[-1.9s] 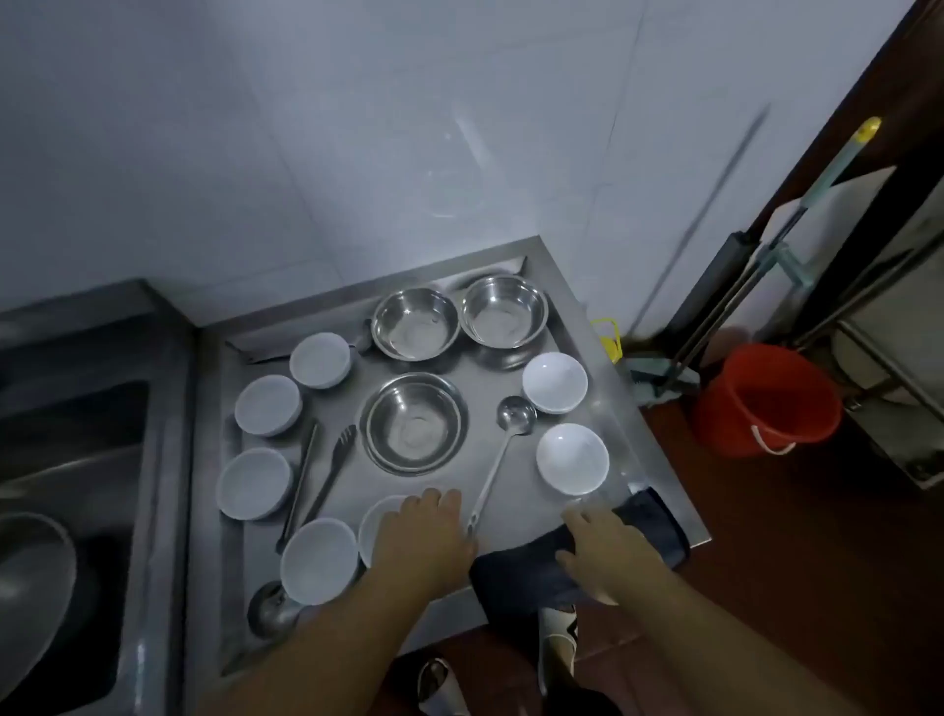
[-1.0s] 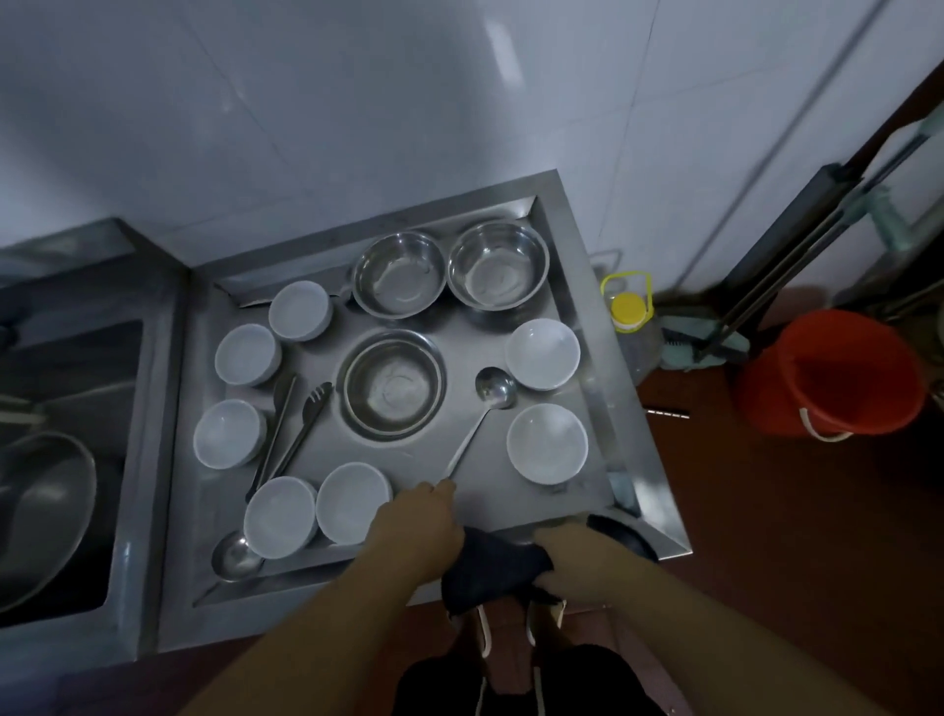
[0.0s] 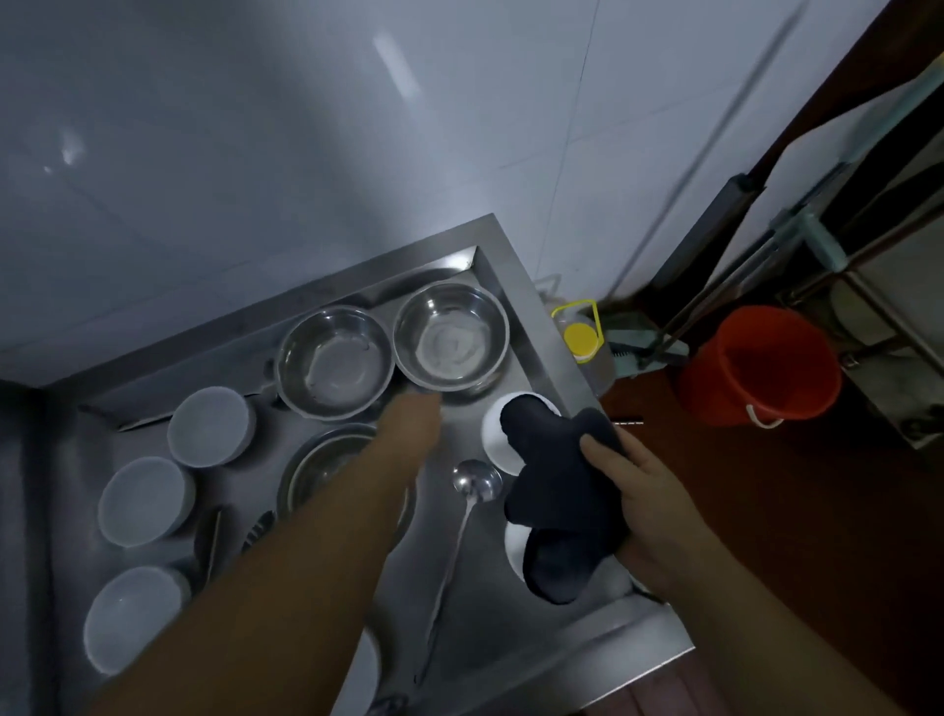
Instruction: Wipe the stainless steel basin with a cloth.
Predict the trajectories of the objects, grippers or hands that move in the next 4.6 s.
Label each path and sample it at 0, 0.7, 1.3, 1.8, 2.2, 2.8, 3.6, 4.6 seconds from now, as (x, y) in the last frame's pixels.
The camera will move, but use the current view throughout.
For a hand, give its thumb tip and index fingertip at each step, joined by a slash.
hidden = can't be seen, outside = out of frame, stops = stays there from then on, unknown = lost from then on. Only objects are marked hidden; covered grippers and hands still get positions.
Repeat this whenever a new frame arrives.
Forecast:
dark cloth with purple side: (563, 495) (556, 472) (560, 573) outside outside (229, 624) outside outside
stainless steel basin: (451, 337) (442, 342) (407, 506) outside outside outside outside outside
left hand: (433, 402)/(435, 412) (426, 368)/(429, 371) (386, 547)/(422, 534) outside outside outside outside unknown
right hand: (581, 437)/(569, 416) (589, 408)/(573, 400) (577, 497)/(492, 455) outside outside (156, 596)/(124, 500) outside unknown

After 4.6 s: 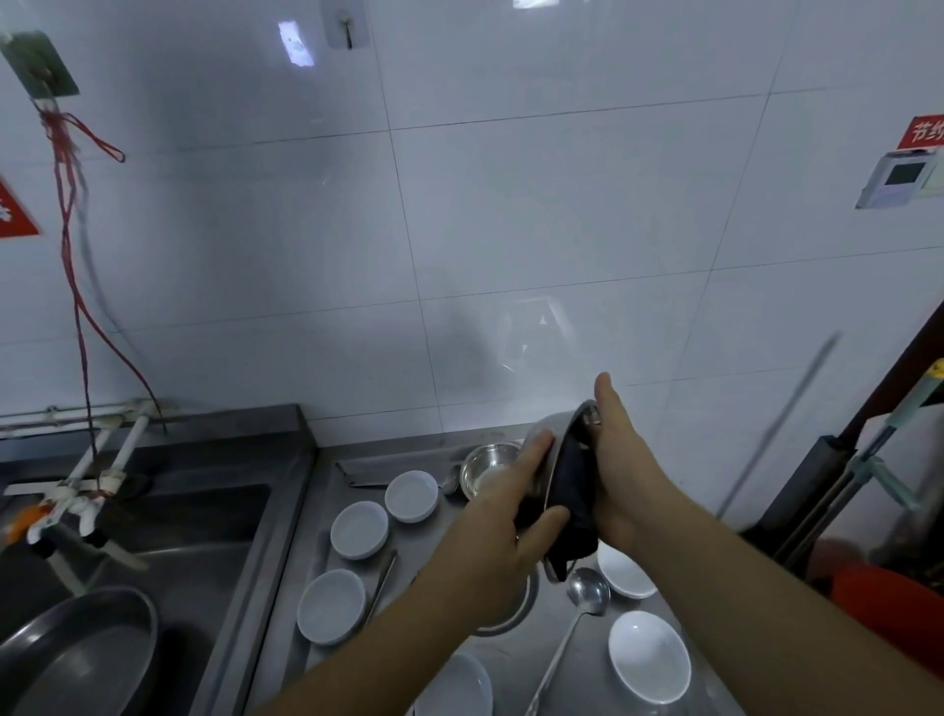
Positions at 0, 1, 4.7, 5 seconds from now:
dark cloth with purple side: (569, 509) (596, 605) hidden (596, 610)
stainless steel basin: (563, 465) (470, 451) hidden (489, 522)
left hand: (562, 508)/(546, 426) (426, 432)/(449, 433) (418, 503)/(433, 465) (416, 504)/(433, 495)
right hand: (586, 374)/(527, 438) (579, 500)/(561, 537) unknown

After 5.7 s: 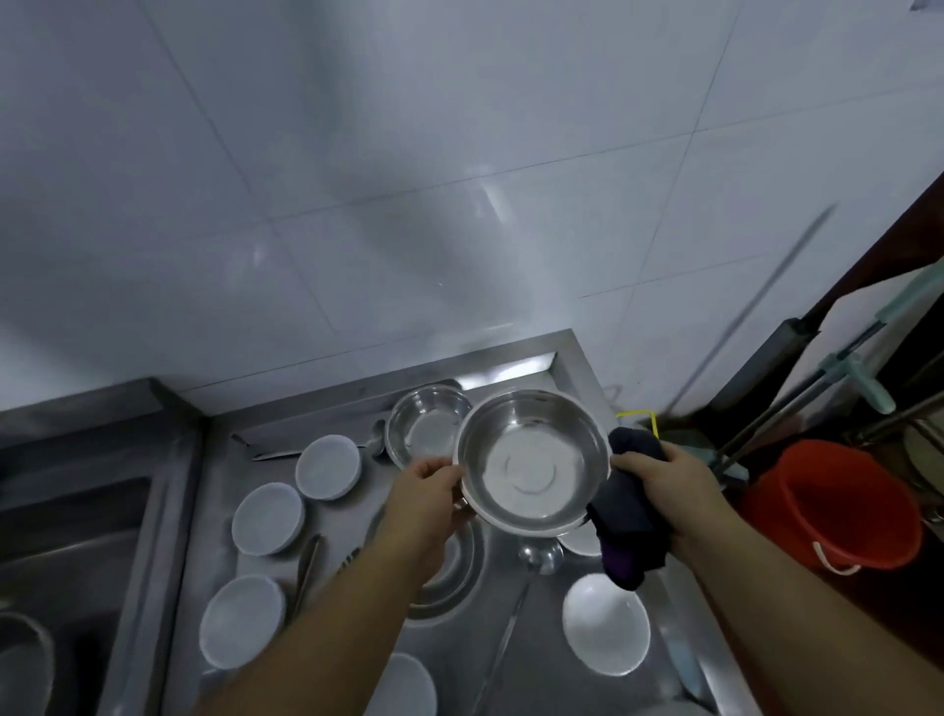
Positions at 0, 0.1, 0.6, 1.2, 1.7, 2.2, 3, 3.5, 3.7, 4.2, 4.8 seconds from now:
dark cloth with purple side: (630, 509) (634, 486) (609, 447) (582, 440) (598, 448) (522, 499) (484, 521) (251, 632) (234, 627) outside (242, 672)
stainless steel basin: (531, 462) (542, 446) (546, 422) (534, 409) stops
stainless steel basin: (428, 427) (428, 427) (428, 427) (428, 427) (428, 427) (432, 430) (408, 485) (339, 617) (251, 625) (253, 613) (226, 646)
left hand: (461, 477)/(462, 470) (478, 463)/(478, 456) (496, 435)/(503, 431) (480, 418)/(487, 424) (444, 456)/(447, 468) (426, 472)/(431, 494) (373, 513)/(381, 513) (232, 670)/(293, 628) outside/(212, 658) outside/(87, 643) outside/(39, 682)
right hand: (611, 466)/(613, 453) (615, 448)/(618, 437) (602, 418)/(604, 413) (589, 405)/(595, 410) (594, 416)/(606, 419) (516, 465)/(521, 459) (489, 459)/(496, 461) (259, 626)/(221, 595) (261, 645)/(218, 603) outside (269, 618)/(235, 584)

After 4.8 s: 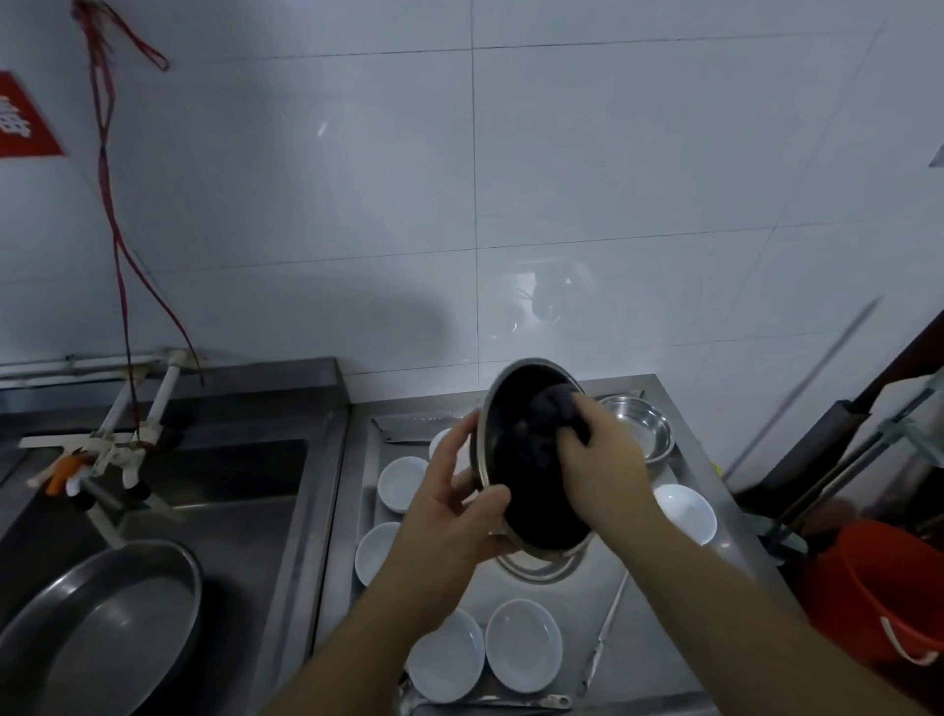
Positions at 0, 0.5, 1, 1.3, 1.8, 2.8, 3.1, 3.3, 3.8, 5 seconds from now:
dark cloth with purple side: (543, 469) (508, 461) (530, 531) (535, 491) (521, 507) (551, 542) (563, 574) (551, 499) (496, 516) (503, 535)
stainless steel basin: (531, 455) (542, 502) (522, 468) (543, 488) (531, 466) (498, 454) (443, 467) (466, 499) (483, 571) (456, 463)
left hand: (509, 494)/(484, 418) (500, 500)/(489, 452) (500, 508)/(475, 441) (527, 526)/(503, 455) (506, 510)/(484, 436) (450, 493)/(469, 476) (413, 460)/(430, 449) (436, 467)/(466, 469) (470, 510)/(505, 500) (421, 454)/(462, 454)
right hand: (565, 436)/(544, 414) (530, 482)/(491, 465) (520, 509)/(499, 497) (529, 465)/(509, 434) (528, 488)/(509, 472) (542, 463)/(510, 471) (547, 502)/(527, 523) (556, 454)/(541, 448) (494, 510)/(475, 494) (518, 511)/(494, 500)

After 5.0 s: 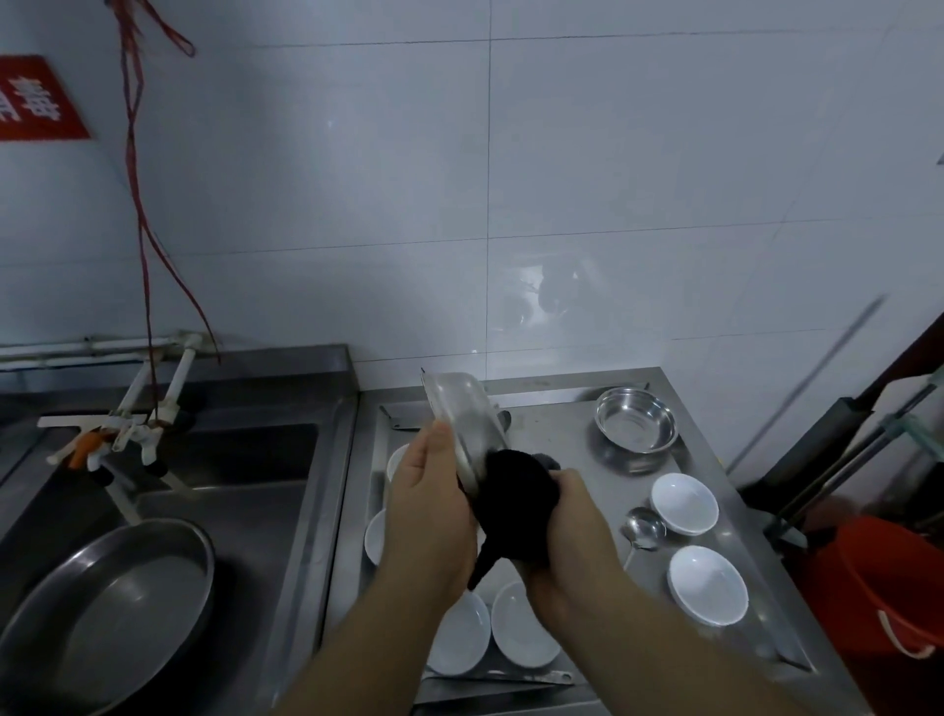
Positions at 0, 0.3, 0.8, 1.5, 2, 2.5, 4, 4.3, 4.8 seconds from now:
dark cloth with purple side: (516, 505) (518, 466) (528, 422) (533, 426) (552, 465) (586, 511) (726, 438) (711, 414) (690, 414)
stainless steel basin: (472, 435) (479, 439) (509, 497) (518, 493) (481, 444) (521, 456) (660, 409) (656, 399) (642, 410)
left hand: (440, 426)/(479, 426) (470, 431)/(511, 442) (451, 459)/(485, 456) (480, 456)/(515, 457) (523, 488)/(534, 499) (502, 447)/(502, 419) (616, 409)/(614, 408) (613, 406)/(617, 401) (599, 415)/(595, 409)
right hand: (530, 482)/(507, 472) (493, 464)/(498, 438) (525, 395)/(507, 385) (535, 399)/(520, 385) (515, 419)/(527, 435) (569, 456)/(583, 468) (709, 423)/(712, 416) (698, 404)/(703, 397) (680, 414)/(689, 402)

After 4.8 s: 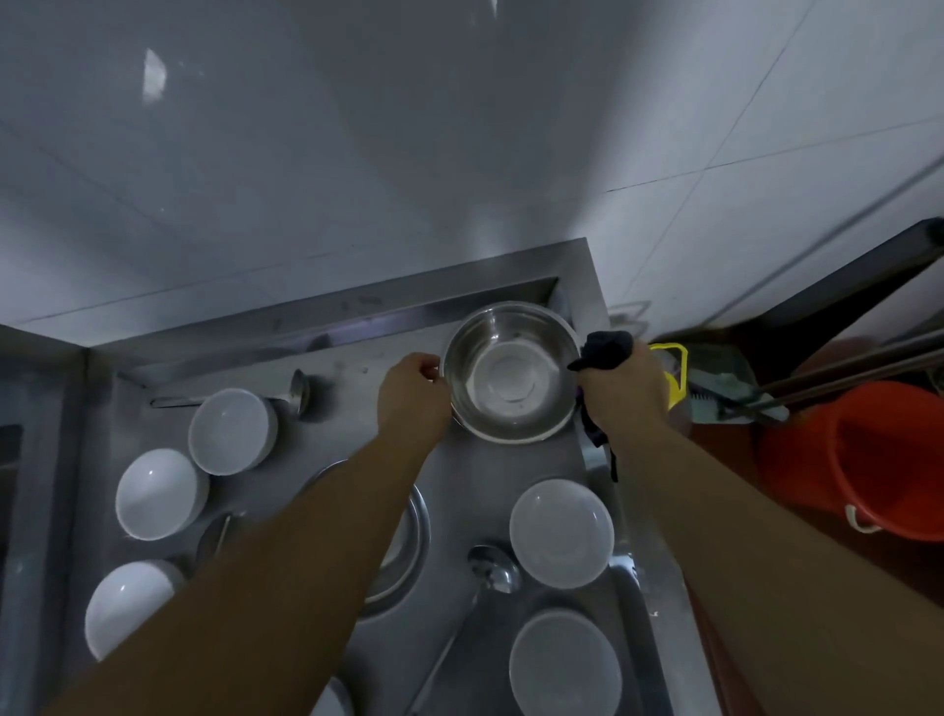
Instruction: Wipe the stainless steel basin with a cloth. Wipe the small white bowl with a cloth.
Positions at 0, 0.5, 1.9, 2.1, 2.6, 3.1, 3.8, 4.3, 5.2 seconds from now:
dark cloth with purple side: (597, 376) (628, 423) outside outside hidden hidden hidden hidden hidden
small white bowl: (561, 533) (561, 533) (306, 662) outside outside hidden hidden hidden hidden
left hand: (442, 379)/(441, 362) (479, 447)/(482, 436) (270, 688)/(298, 651) outside unknown
right hand: (582, 372)/(596, 358) (605, 427)/(616, 390) outside outside unknown

